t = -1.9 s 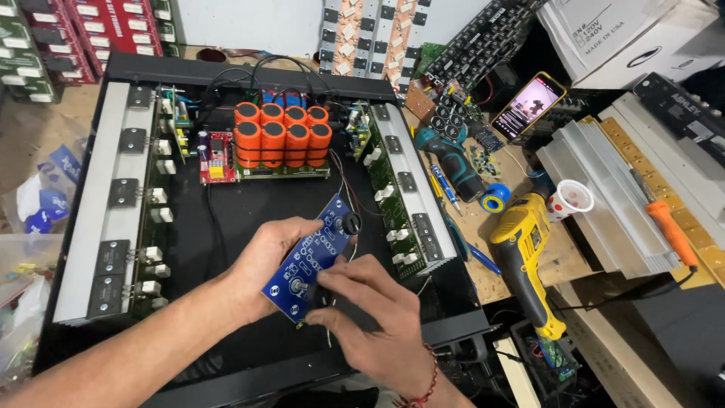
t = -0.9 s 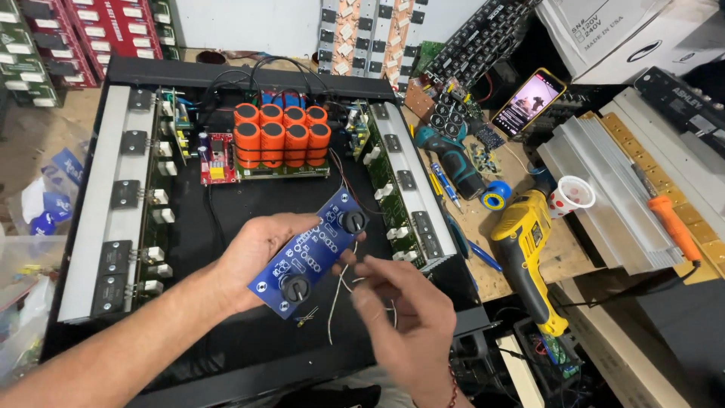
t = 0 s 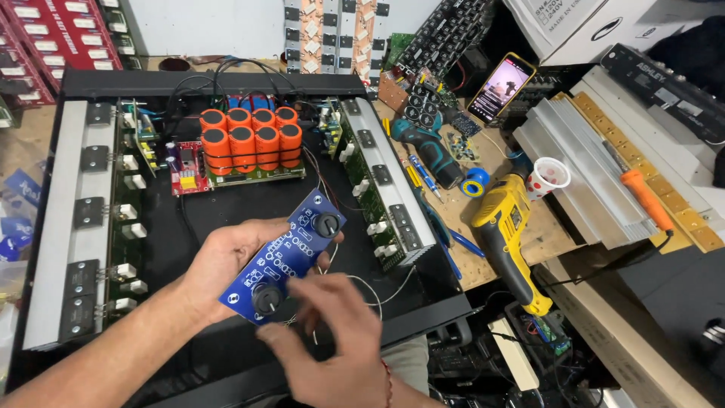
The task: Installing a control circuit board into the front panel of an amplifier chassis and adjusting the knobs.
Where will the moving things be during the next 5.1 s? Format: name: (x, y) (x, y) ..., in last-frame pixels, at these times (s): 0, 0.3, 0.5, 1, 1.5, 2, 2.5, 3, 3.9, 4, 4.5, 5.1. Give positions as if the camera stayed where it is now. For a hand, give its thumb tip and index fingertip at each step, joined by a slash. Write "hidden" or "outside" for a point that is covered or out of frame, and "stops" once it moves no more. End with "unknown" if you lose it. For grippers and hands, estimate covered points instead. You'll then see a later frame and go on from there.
blue control circuit board: (283, 257) (287, 258) (285, 252) (290, 255) (279, 242) (288, 246) (293, 250) (278, 245) (289, 248) (290, 248) (289, 247) (294, 252)
black control knob: (267, 299) (271, 305) (274, 299) (280, 295) (255, 274) (270, 290) (274, 294) (315, 291) (273, 292) stops
black control knob: (326, 226) (318, 216) (319, 214) (330, 217) (309, 198) (325, 217) (332, 222) (308, 210) (326, 218) (327, 217) (325, 219) (329, 224)
left hand: (286, 231)/(332, 238) (293, 227)/(329, 228) (290, 223)/(328, 226) (294, 224)/(325, 236) (253, 235)/(293, 236) (269, 246)/(300, 240) (274, 248)/(290, 269) (263, 239)/(286, 250) (272, 245)/(286, 269) (272, 245)/(290, 266) (273, 247)/(285, 273) (275, 250)/(292, 271)
right hand: (272, 322)/(294, 277) (317, 291)/(309, 256) (296, 295)/(288, 258) (280, 296)/(281, 253) (295, 284)/(292, 288) (255, 310)/(268, 272) (264, 309)/(271, 274) (294, 306)/(316, 270) (262, 312)/(276, 272) (259, 314)/(274, 274) (265, 307)/(274, 273) (272, 306)/(278, 276)

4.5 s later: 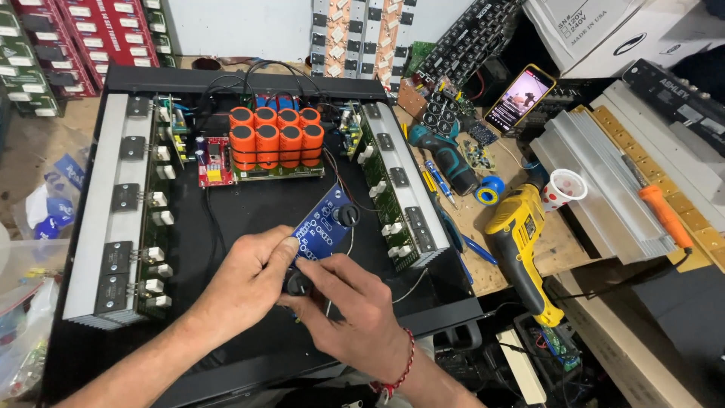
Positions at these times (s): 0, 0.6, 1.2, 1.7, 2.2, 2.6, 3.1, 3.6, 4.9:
blue control circuit board: (312, 240) (316, 245) (318, 240) (319, 242) (333, 236) (348, 229) (354, 228) (351, 235) (401, 265)
black control knob: (297, 282) (300, 284) (305, 284) (303, 285) (305, 281) (323, 273) (330, 273) (331, 279) (353, 306)
black control knob: (347, 215) (351, 220) (352, 216) (355, 218) (366, 205) (388, 209) (393, 206) (391, 212) (450, 277)
left hand: (297, 239)/(306, 265) (299, 242)/(313, 263) (302, 243)/(314, 264) (301, 242)/(319, 262) (303, 238)/(332, 235) (319, 264)/(330, 223) (329, 293)/(334, 234) (330, 296)/(335, 247) (349, 319)/(354, 266)
right hand: (289, 295)/(299, 262) (294, 294)/(302, 265) (289, 296)/(309, 270) (293, 302)/(306, 261) (346, 272)/(324, 245) (328, 272)/(327, 238) (342, 277)/(335, 231) (341, 281)/(336, 237) (372, 307)/(372, 247)

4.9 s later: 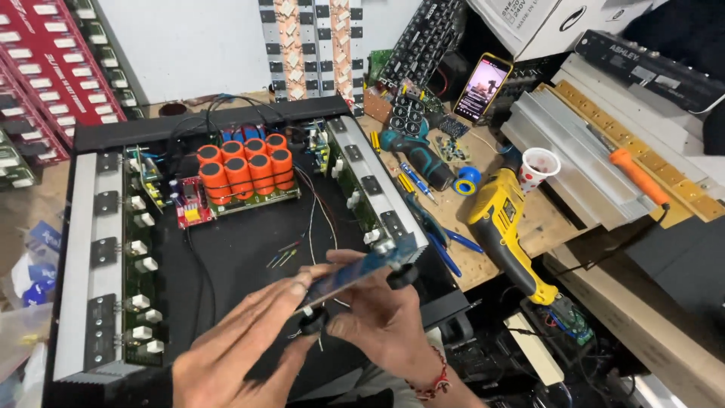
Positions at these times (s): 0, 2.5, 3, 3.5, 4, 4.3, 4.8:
blue control circuit board: (355, 273) (398, 367) (407, 350) (380, 312) (339, 289) (321, 276) (335, 280)
black control knob: (313, 321) (346, 397) (357, 384) (367, 371) (349, 337) (331, 325) (325, 332)
black control knob: (402, 277) hidden hidden (432, 282) (412, 269) (400, 262) (379, 249)
left hand: (312, 334)/(305, 283) (317, 339)/(292, 344) (399, 376)/(331, 346) (335, 386)/(332, 345) (337, 362)/(312, 318) (297, 349)/(298, 315) (290, 335)/(304, 309)

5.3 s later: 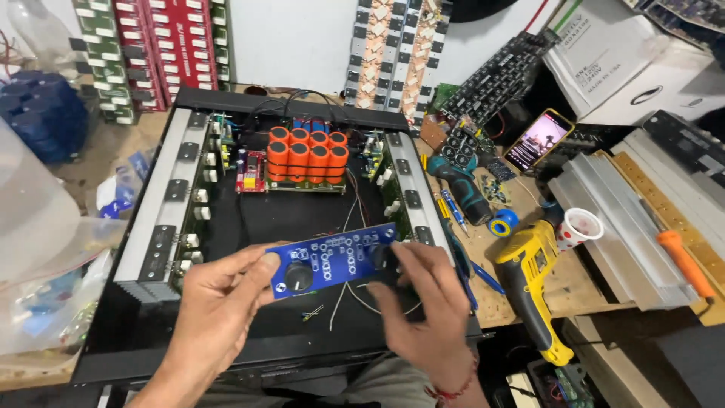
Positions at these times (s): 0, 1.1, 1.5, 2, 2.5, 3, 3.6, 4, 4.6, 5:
blue control circuit board: (334, 260) (328, 259) (354, 289) (337, 326) (332, 334) (337, 328) (339, 320) (343, 320) (371, 307) (378, 308)
black control knob: (298, 277) (283, 270) hidden hidden hidden hidden hidden hidden (319, 340) (323, 351)
black control knob: (384, 260) (377, 272) (385, 312) (390, 350) (385, 361) (387, 355) (387, 350) (390, 344) (417, 312) (423, 312)
left hand: (273, 262)/(288, 248) (267, 245)/(287, 240) (386, 360)/(356, 265) (386, 350)/(380, 329) (376, 384)/(377, 347) (385, 369)/(378, 336) (376, 362)/(376, 332) (378, 362)/(382, 324) (325, 344)/(340, 302) (337, 354)/(346, 314)
right hand: (376, 283)/(393, 248) (383, 278)/(391, 227) (394, 319)/(392, 273) (413, 338)/(410, 312) (399, 336)/(394, 309) (393, 328)/(393, 308) (400, 336)/(400, 303) (407, 328)/(406, 300) (420, 308)/(417, 275) (423, 310)/(421, 271)

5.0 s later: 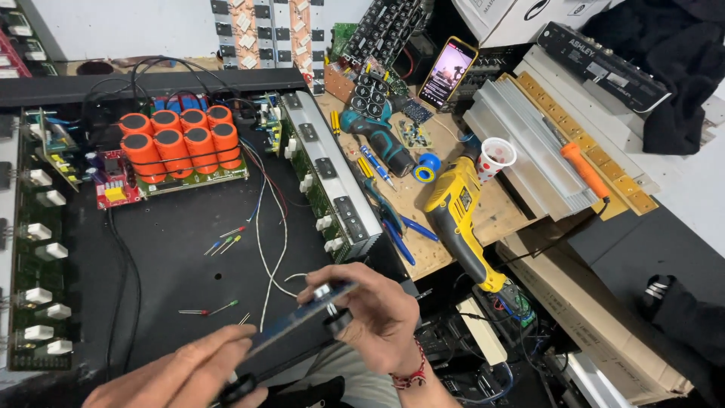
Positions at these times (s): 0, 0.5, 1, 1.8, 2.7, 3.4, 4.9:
blue control circuit board: (290, 324) (256, 309) (243, 313) (236, 290) (247, 284) (283, 367) outside
black control knob: (237, 390) (223, 346) (214, 338) (188, 326) (221, 342) hidden hidden
black control knob: (338, 322) (314, 295) (301, 288) (296, 271) (312, 252) outside hidden
left hand: (258, 384)/(257, 336) (236, 347)/(246, 314) (225, 330)/(239, 312) (191, 310)/(220, 288) (223, 364)/(196, 294) (257, 396)/(247, 349) (209, 391)/(227, 396)
right hand: (336, 321)/(329, 270) (317, 320)/(326, 247) (295, 304)/(298, 269) (299, 317)/(316, 232) (299, 293)/(303, 252) outside/(265, 334) (251, 375)/(247, 355)

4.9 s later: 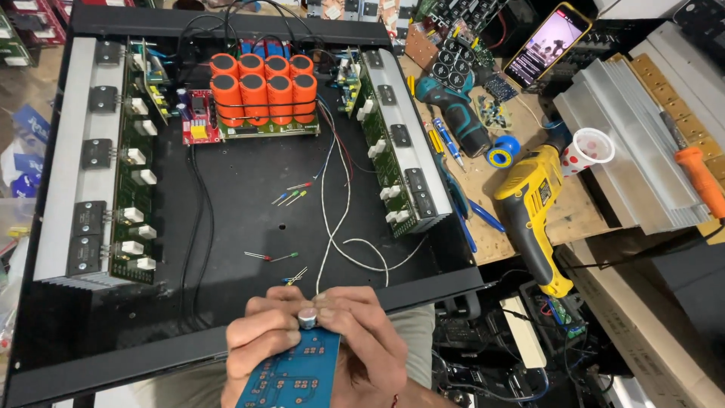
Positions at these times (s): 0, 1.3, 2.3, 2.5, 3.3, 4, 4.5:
blue control circuit board: (290, 376) (353, 253) (378, 303) (375, 285) (352, 309) (344, 262) (324, 256)
black control knob: hidden (320, 299) hidden hidden hidden hidden (289, 294)
black control knob: hidden (406, 236) (444, 317) (415, 312) (401, 326) (394, 263) (362, 259)
left hand: (282, 337)/(297, 345) (344, 313)/(322, 239) (329, 352)/(345, 306) (379, 353)/(357, 273) (392, 305)/(388, 305) (311, 279)/(337, 244) (309, 271)/(340, 244)
right hand: (327, 331)/(323, 311) (406, 276)/(414, 209) (439, 327)/(446, 256) (407, 330)/(419, 277) (416, 311)/(401, 297) (396, 269)/(399, 256) (426, 291)/(434, 273)

